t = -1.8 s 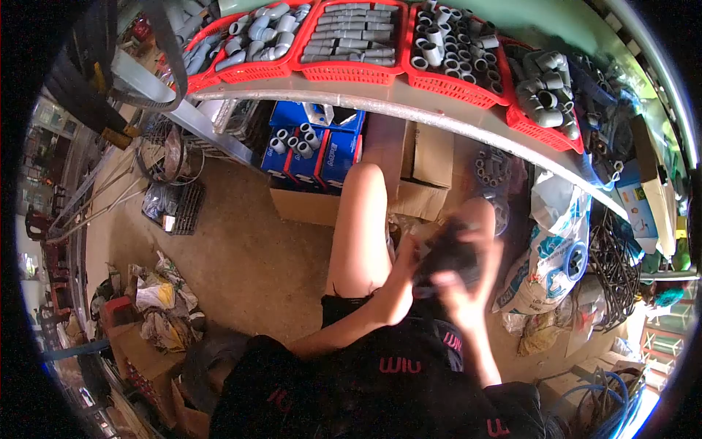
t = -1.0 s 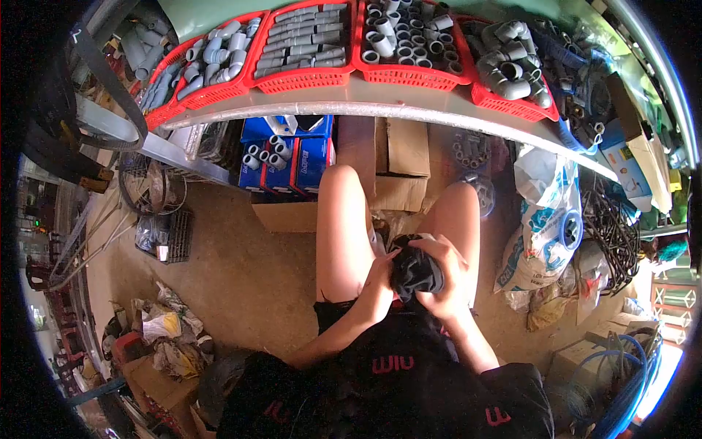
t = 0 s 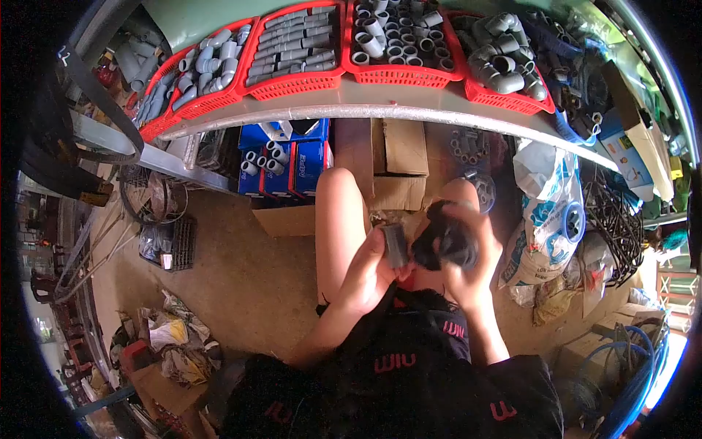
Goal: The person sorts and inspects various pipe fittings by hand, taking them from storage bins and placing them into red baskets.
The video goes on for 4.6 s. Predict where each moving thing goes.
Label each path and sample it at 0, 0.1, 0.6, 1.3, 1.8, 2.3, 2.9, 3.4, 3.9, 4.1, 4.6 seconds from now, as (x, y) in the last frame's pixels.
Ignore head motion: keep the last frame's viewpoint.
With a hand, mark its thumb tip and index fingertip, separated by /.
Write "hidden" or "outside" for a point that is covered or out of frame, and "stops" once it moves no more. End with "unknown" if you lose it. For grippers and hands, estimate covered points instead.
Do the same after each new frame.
black cloth: (445, 241) (407, 263) (451, 229) (468, 222) (429, 238) (469, 206) (449, 223) (490, 246) (520, 238) (567, 209) (603, 133)
gray pipe coupling: (395, 246) (393, 227) (384, 249) (395, 243) hidden hidden (412, 250) (291, 166) (300, 134) (307, 145) (304, 145)
left hand: (373, 234)/(404, 230) (371, 227)/(397, 216) (370, 225)/(398, 231) (373, 213)/(404, 219) (408, 239)/(410, 242) (391, 232)/(427, 216) (396, 229)/(422, 235) (298, 168)/(289, 165) (308, 144)/(303, 133) (314, 156)/(297, 138) (359, 201)/(341, 172)
right hand: (438, 249)/(443, 212) (404, 267)/(400, 234) (455, 218)/(463, 194) (473, 201)/(480, 190) (429, 238)/(433, 207) (504, 180)/(486, 161) (439, 214)/(449, 205) (503, 229)/(488, 231) (526, 227)/(518, 225) (579, 197)/(573, 194) (598, 121)/(611, 128)

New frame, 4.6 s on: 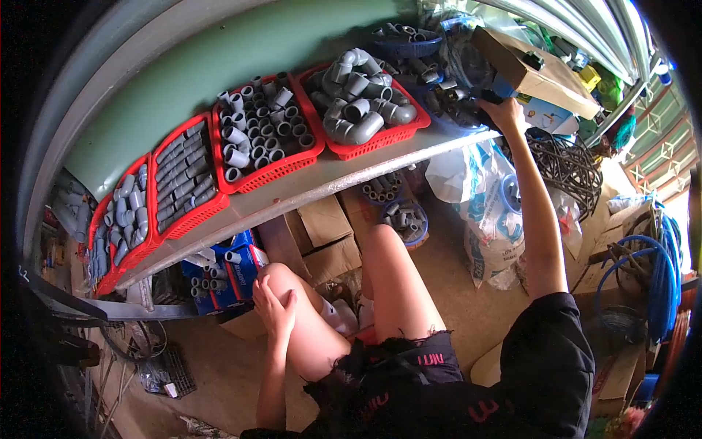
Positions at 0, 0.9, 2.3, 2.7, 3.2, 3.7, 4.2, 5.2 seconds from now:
black cloth: (491, 108) (436, 238) (342, 334) (342, 342) (346, 322) (340, 334) (371, 289) (359, 344)
gray coupling with brass insert: hidden (429, 212) (307, 334) (309, 326) (312, 319) (318, 341) (287, 314) (291, 313)
left hand: (292, 292)/(265, 276) (365, 289)/(338, 256) (316, 343)/(305, 317) (319, 331)/(306, 312) (312, 337)/(309, 305) (293, 346)/(304, 315) (260, 316)/(275, 294) (260, 316)/(273, 294)
right hand: (481, 100)/(498, 97) (447, 210)/(417, 211) (324, 352)/(320, 319) (325, 352)/(329, 320) (328, 336)/(334, 305) (337, 320)/(317, 332) (368, 290)/(375, 268) (339, 356)/(379, 347)

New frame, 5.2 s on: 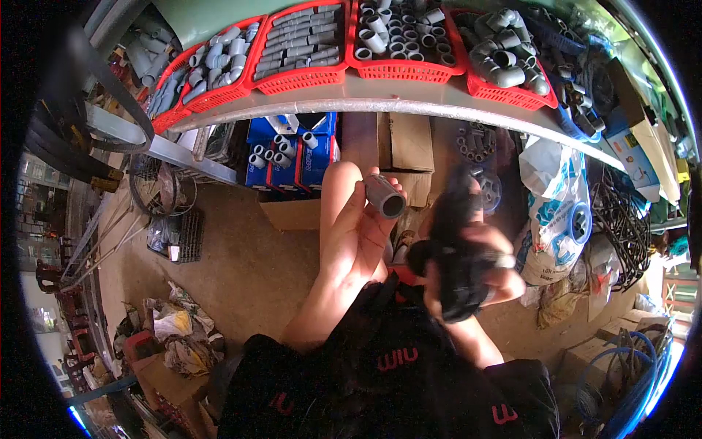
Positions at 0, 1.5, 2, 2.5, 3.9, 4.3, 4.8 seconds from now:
black cloth: (456, 252) (410, 268) (431, 238) (434, 243) (425, 252) (434, 257) (487, 237)
gray coupling with brass insert: (384, 196) hidden hidden (348, 196) (383, 210) (381, 225) (355, 207)
left hand: (350, 184)/(374, 169) (380, 228)/(396, 201) (368, 182)/(365, 190) (332, 176)/(339, 166) (382, 217)/(388, 182) (375, 223)/(377, 174) (335, 192)/(367, 162)
right hand: (424, 259)/(478, 263) (393, 289)/(441, 263) (457, 252)/(427, 213) (428, 268)/(449, 222) (446, 272)/(459, 180) (478, 259)/(450, 179) (518, 256)/(507, 199)

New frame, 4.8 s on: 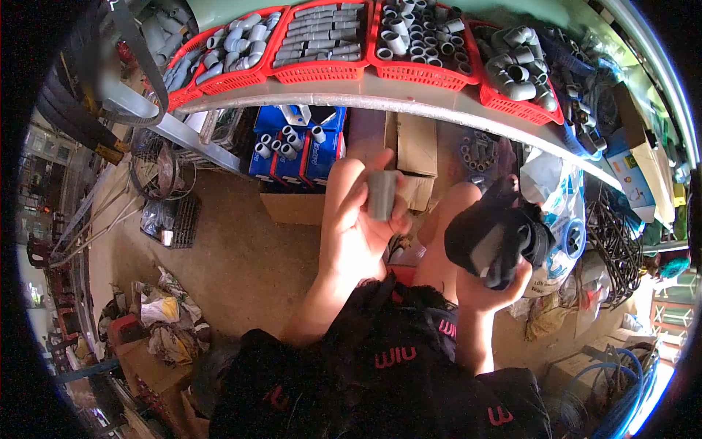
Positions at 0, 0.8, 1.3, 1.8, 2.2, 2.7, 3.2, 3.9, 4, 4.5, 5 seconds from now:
black cloth: (497, 236) (429, 224) (416, 227) (495, 248) (496, 250) (603, 161) (571, 183) (476, 219) (427, 229) (474, 209) (444, 216)
gray coupling with brass insert: (381, 194) (336, 187) (319, 184) (259, 161) (264, 157) (269, 152) stops
gray pipe coupling: hidden hidden hidden hidden hidden hidden hidden (408, 197) (408, 201) (405, 225) (409, 236)
left hand: (357, 181)/(387, 155) (409, 213)/(419, 225) (304, 172)/(305, 174) (267, 160)/(258, 159) (273, 158)/(264, 155) (288, 207)/(274, 201) (400, 185)/(396, 166) (397, 203)/(412, 189) (409, 219)/(423, 202) (384, 219)/(420, 218) (404, 232)/(415, 223)
right hand: (526, 254)/(517, 202) (436, 224)/(444, 197) (418, 223)/(416, 209) (507, 233)/(493, 227) (515, 233)/(501, 229) (596, 155)/(604, 146) (558, 168)/(559, 166) (473, 224)/(492, 183) (408, 237)/(446, 180) (482, 192)/(472, 168) (443, 190)/(437, 189)

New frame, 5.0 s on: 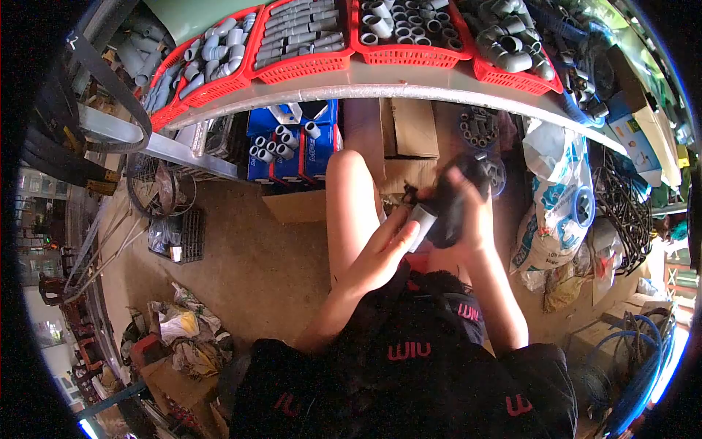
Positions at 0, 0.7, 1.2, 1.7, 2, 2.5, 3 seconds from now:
black cloth: (453, 203) (475, 199) (448, 189) (422, 242) (472, 192) (455, 201) (425, 227)
left hand: (413, 224)/(423, 212) (411, 217)/(413, 228) (414, 212)/(424, 221) (377, 191)/(423, 189) (409, 199)/(424, 213) (429, 215)/(432, 223) (399, 203)/(424, 213)
right hand: (449, 175)/(442, 174) (471, 186)/(469, 168) (436, 180)/(435, 168) (404, 245)/(409, 211) (468, 174)/(462, 169) (447, 204)/(447, 183) (422, 238)/(419, 199)

